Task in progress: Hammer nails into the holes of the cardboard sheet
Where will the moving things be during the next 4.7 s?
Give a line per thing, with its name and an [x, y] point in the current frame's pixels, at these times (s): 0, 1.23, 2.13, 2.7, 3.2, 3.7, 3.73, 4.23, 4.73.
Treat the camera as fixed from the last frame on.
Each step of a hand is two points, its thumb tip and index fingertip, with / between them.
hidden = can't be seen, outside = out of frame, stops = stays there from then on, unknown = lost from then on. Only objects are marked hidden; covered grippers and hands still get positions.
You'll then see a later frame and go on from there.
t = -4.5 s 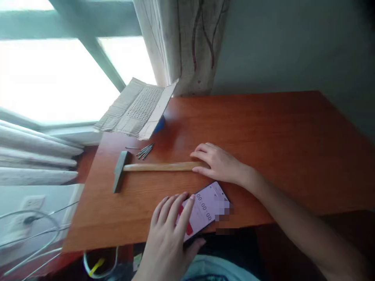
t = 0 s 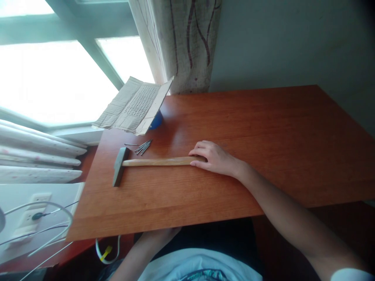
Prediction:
hammer with wooden handle: [156, 162] [155, 163] [180, 181] [243, 146] [249, 141] [247, 134] stops
perforated cardboard sheet: [135, 105] [135, 105] [135, 105] [135, 105] [135, 105] [135, 105] [135, 105] [137, 105] [144, 106]
right hand: [191, 163]/[190, 158] [186, 170]/[184, 161] [205, 196]/[206, 193] [248, 164]/[254, 165] [252, 156]/[258, 157] [242, 141]/[248, 128] [239, 140]/[244, 127] [170, 114]/[172, 111] [163, 101]/[161, 104]

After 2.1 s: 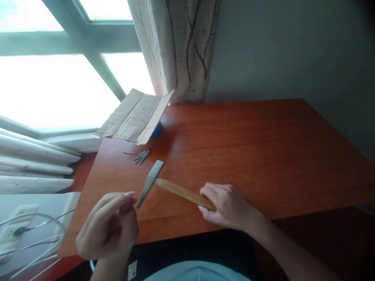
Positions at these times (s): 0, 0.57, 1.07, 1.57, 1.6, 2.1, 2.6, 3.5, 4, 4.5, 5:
hammer with wooden handle: [179, 190] [239, 155] [244, 150] [242, 145] [237, 127] stops
perforated cardboard sheet: [137, 116] [137, 116] [137, 116] [137, 116] [137, 116] [139, 116] [146, 117] [208, 150] [208, 155] [221, 134] [208, 146]
blue plastic container: [156, 130] [156, 130] [156, 130] [156, 130] [156, 130] [156, 130] hidden hidden hidden [199, 158] hidden
left hand: [133, 206]/[132, 199] [158, 185]/[164, 179] [159, 179]/[162, 176] [89, 133]/[77, 127] [87, 130]/[80, 124] [85, 113]/[111, 112] [115, 113]/[129, 112] [188, 145]/[190, 137] [186, 150]/[189, 143] [186, 151]/[187, 139] [187, 153]/[191, 146]
right hand: [203, 205]/[204, 202] [244, 172]/[250, 173] [247, 164]/[253, 165] [237, 150]/[242, 138] [234, 149]/[238, 137] [171, 125]/[171, 121] [164, 113]/[161, 115] [227, 142]/[219, 140] [228, 143]/[219, 139] [242, 128]/[233, 127] [227, 135]/[221, 133]

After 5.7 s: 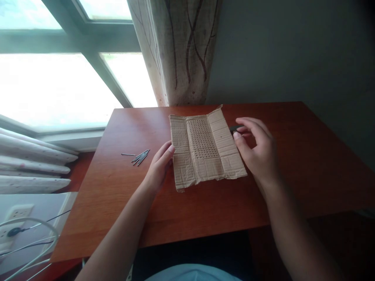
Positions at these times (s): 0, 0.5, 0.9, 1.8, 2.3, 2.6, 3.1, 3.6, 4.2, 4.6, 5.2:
perforated cardboard sheet: [205, 148] [201, 149] [201, 148] [204, 147] [206, 146] [204, 145] [202, 142] [201, 141] [203, 143] stops
left hand: [175, 146]/[182, 141] [184, 153]/[186, 145] [180, 153]/[184, 144] [172, 155]/[178, 149] [173, 153]/[178, 151] [173, 152]/[179, 152] [201, 181]/[211, 164] [206, 176]/[215, 166] [207, 179]/[214, 165] stops
right hand: [232, 136]/[230, 124] [204, 161]/[199, 145] [213, 155]/[206, 141] [234, 139]/[224, 134] [233, 140]/[226, 134] [231, 140]/[223, 134] [231, 137]/[225, 132] [230, 138]/[224, 135] [229, 139]/[223, 138] [231, 139]/[224, 138] [232, 137]/[221, 141]

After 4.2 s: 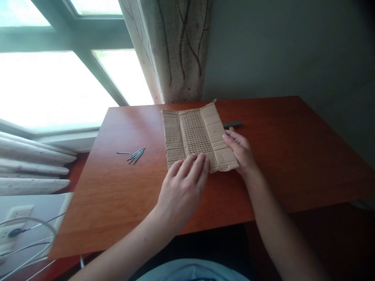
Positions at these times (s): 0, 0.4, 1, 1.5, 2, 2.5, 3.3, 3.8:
left hand: [201, 175]/[208, 161] [201, 175]/[210, 162] [202, 175]/[209, 163] [200, 179]/[208, 165] [199, 178]/[208, 165] [168, 171]/[173, 158] [121, 155]/[121, 158] [122, 156]/[120, 156]
right hand: [223, 135]/[218, 134] [225, 135]/[219, 134] [226, 133]/[216, 137] [221, 137]/[216, 142] [220, 138]/[214, 140] [236, 128]/[220, 133] [252, 125]/[236, 128] [251, 126]/[235, 128]

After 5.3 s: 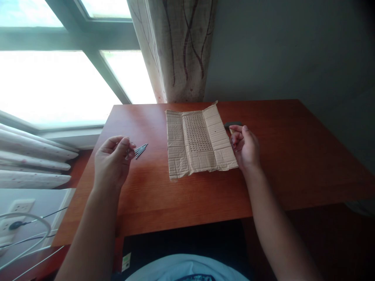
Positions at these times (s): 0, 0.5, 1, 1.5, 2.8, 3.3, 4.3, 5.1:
hammer with wooden handle: [231, 126] [231, 126] [231, 126] [231, 126] [231, 126] [231, 126] [231, 126] [261, 145]
metal nail: [131, 147] [142, 142] [141, 140] [183, 138] [213, 146] stops
left hand: [133, 140]/[128, 140] [146, 144]/[144, 139] [146, 140]/[142, 143] [187, 143]/[181, 141] [212, 147]/[213, 147] [210, 148]/[213, 148] [210, 149]/[211, 151] [208, 149]/[212, 151]
right hand: [245, 125]/[232, 129] [244, 125]/[231, 129] [243, 125]/[230, 129] [231, 131]/[227, 127] [223, 139]/[222, 125] [223, 139]/[223, 125] [240, 136]/[244, 130] [266, 155]/[260, 156]

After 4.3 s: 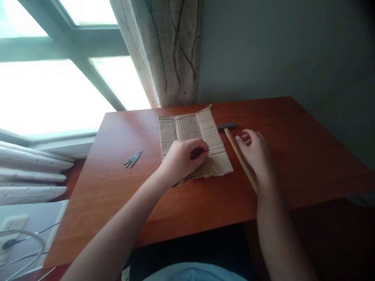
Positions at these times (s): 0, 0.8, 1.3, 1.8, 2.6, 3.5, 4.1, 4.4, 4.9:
hammer with wooden handle: [239, 155] [255, 152] [257, 151] [253, 148] [248, 154] [250, 155] [251, 154] [246, 156] [243, 155]
left hand: [204, 155]/[206, 157] [203, 155]/[207, 157] [204, 155]/[207, 157] [204, 154]/[206, 156] [203, 155]/[205, 157] [200, 154]/[205, 151] [195, 164]/[196, 152] stops
right hand: [235, 138]/[239, 132] [261, 159]/[255, 160] [264, 163]/[253, 148] [258, 161]/[250, 147] [257, 165]/[252, 151] [259, 166]/[252, 153] [259, 166]/[253, 155] [255, 166]/[247, 153] [251, 166]/[243, 153]

